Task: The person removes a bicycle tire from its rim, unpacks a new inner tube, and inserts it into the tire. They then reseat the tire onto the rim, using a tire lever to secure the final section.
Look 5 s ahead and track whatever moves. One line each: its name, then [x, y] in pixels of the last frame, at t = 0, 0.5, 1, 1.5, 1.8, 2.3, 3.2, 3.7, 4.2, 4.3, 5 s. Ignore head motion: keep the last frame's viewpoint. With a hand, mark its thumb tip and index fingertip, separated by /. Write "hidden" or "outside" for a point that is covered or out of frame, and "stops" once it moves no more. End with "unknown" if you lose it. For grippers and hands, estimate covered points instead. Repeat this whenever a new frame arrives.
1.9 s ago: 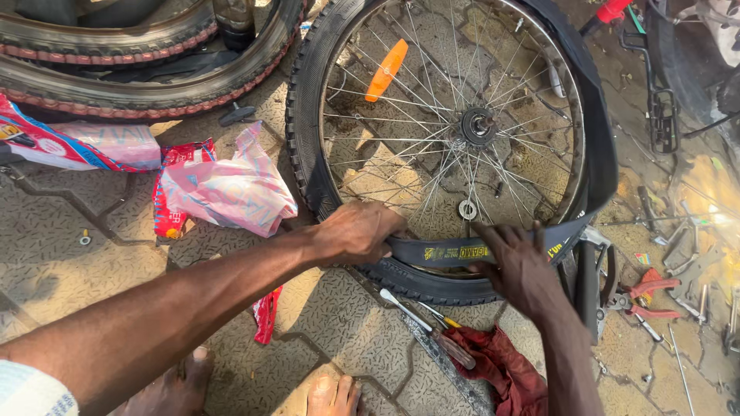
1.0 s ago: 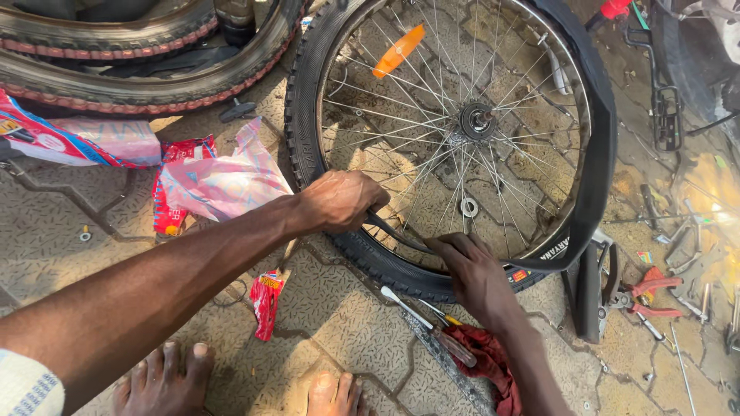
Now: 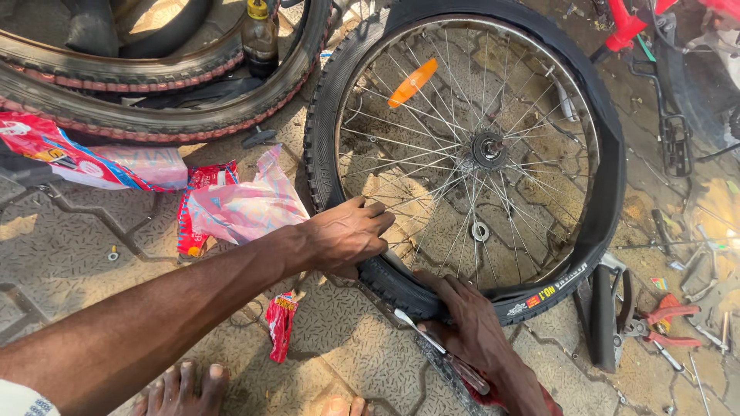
black inner tube: [594, 237] [593, 234] [586, 233] [585, 235] [590, 239] [578, 238] [563, 247] [512, 280] [416, 271] [417, 270] hidden
left hand: [358, 262]/[364, 247] [358, 261]/[379, 242] [351, 258]/[365, 247] [363, 270]/[387, 229] [353, 256]/[384, 231] [361, 251]/[365, 243] [359, 264]/[366, 256] [336, 248]/[359, 215] [356, 252]/[375, 232] [358, 252]/[369, 236] [350, 261]/[359, 254]
right hand: [419, 330]/[419, 273] [426, 329]/[424, 307] [408, 319]/[412, 283] [467, 283]/[459, 265] [435, 316]/[442, 261] [440, 334]/[432, 265] [432, 326]/[435, 304] [414, 265]/[418, 243] [433, 329]/[443, 269] [433, 329]/[439, 272] [432, 328]/[435, 300]

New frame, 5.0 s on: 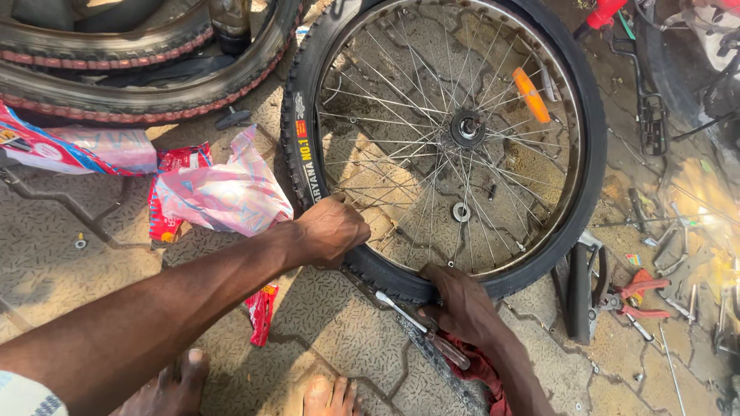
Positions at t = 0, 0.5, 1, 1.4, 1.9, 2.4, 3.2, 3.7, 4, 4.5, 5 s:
left hand: [338, 248]/[347, 241] [320, 216]/[349, 200] [369, 249]/[386, 235] [355, 269]/[391, 237] [362, 258]/[357, 227] [343, 172]/[332, 170] [331, 133]/[318, 138] [338, 98]/[312, 106] [341, 93]/[305, 90] [316, 110]/[309, 138] [318, 101]/[310, 125]
right hand: [422, 311]/[425, 283] [453, 318]/[463, 276] [457, 312]/[466, 272] [394, 305]/[408, 269] [381, 295]/[394, 264] [375, 257]/[383, 243] [346, 250]/[362, 232] [382, 265]/[389, 244] [384, 282]/[394, 248] [408, 309]/[411, 270] [391, 288]/[402, 271]

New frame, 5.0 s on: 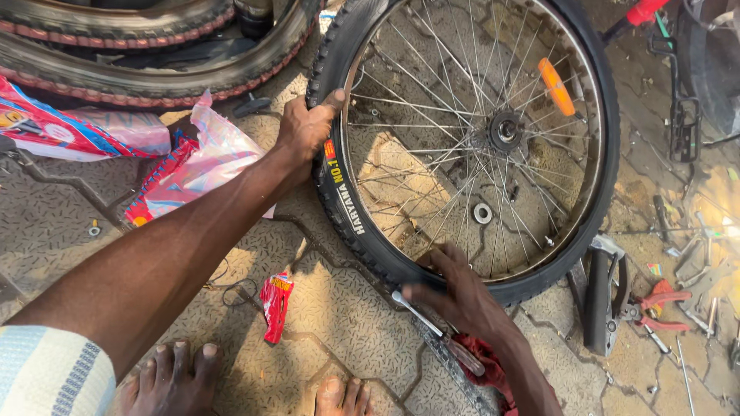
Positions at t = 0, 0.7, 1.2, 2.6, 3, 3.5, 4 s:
left hand: [345, 92]/[334, 116] [343, 92]/[344, 119] [347, 64]/[317, 84] [354, 66]/[319, 87] [359, 130]/[327, 129] [362, 159]/[329, 154] [360, 166]/[352, 162]
right hand: [407, 292]/[419, 274] [398, 269]/[388, 252] [377, 251]/[390, 227] [391, 270]/[411, 236] [396, 293]/[413, 262] [365, 225]/[378, 215] [366, 223]/[364, 207]

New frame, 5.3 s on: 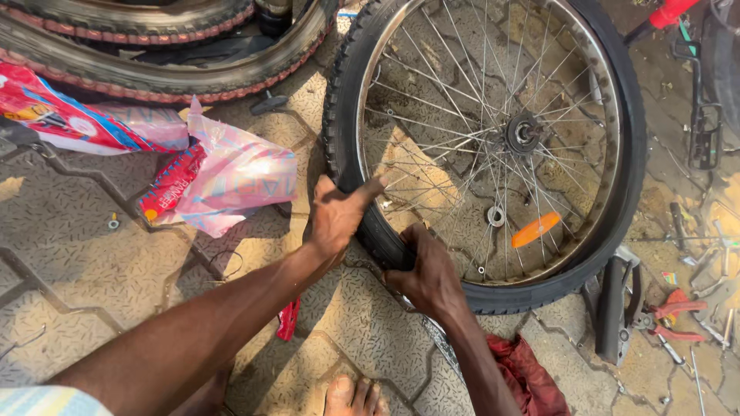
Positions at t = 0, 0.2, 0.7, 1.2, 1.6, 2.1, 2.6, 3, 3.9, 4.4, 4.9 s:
left hand: [378, 179]/[364, 179] [376, 199]/[362, 191] [379, 181]/[373, 180] [374, 174]/[354, 164] [376, 144]/[358, 147] [382, 187]/[380, 189] [370, 131]/[365, 140] [368, 149]/[334, 137] [383, 148]/[356, 149] [381, 193]/[358, 193] [379, 173]/[366, 167]
right hand: [387, 271]/[403, 247] [396, 237]/[418, 229] [382, 229]/[385, 216] [371, 222]/[377, 217] [393, 231]/[411, 219] [384, 245]/[389, 236] [391, 255]/[401, 254] [391, 253]/[404, 259] [404, 289]/[428, 256] [394, 251]/[412, 237] [390, 244]/[392, 233]

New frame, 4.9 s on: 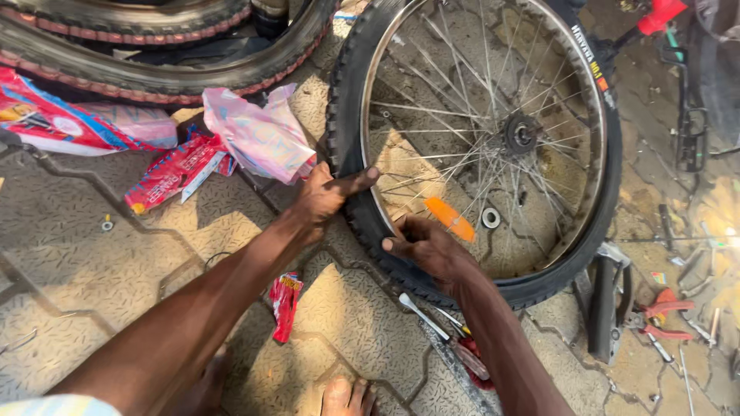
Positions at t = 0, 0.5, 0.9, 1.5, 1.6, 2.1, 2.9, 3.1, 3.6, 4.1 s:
left hand: [375, 174]/[362, 168] [374, 132]/[335, 130] [366, 135]/[337, 134] [361, 154]/[342, 157] [358, 188]/[366, 171] [382, 188]/[370, 188] [363, 142]/[332, 134] [333, 135]/[335, 146] [376, 194]/[343, 193] [372, 196]/[369, 199]
right hand: [386, 244]/[389, 233] [376, 236]/[390, 213] [389, 290]/[407, 234] [380, 264]/[393, 231] [367, 249]/[382, 222] [382, 219]/[389, 209] [373, 247]/[391, 211] [386, 288]/[415, 238] [385, 279]/[396, 257] [385, 233]/[394, 227]

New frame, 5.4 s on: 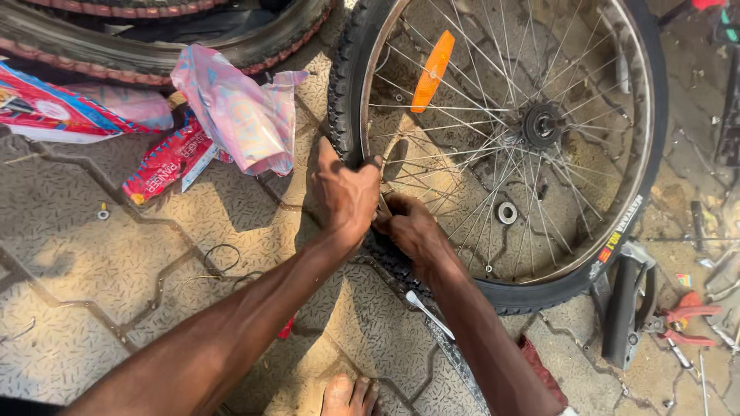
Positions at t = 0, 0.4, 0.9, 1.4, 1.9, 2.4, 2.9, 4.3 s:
flat screwdriver used as tire lever: [446, 330] [446, 330] [446, 330] [459, 338] [451, 365] [474, 400] [525, 350] hidden
left hand: [375, 161]/[322, 141] [380, 144]/[333, 140] [394, 184]/[366, 182] [392, 196]/[383, 194] [388, 196]/[379, 194] [390, 196]/[380, 193] stops
right hand: [375, 217]/[375, 204] [389, 276]/[422, 228] [398, 281]/[418, 252] [461, 349]/[474, 327] [443, 383]/[452, 334] [470, 396]/[487, 383] [521, 365]/[514, 340] [415, 262]/[422, 252]

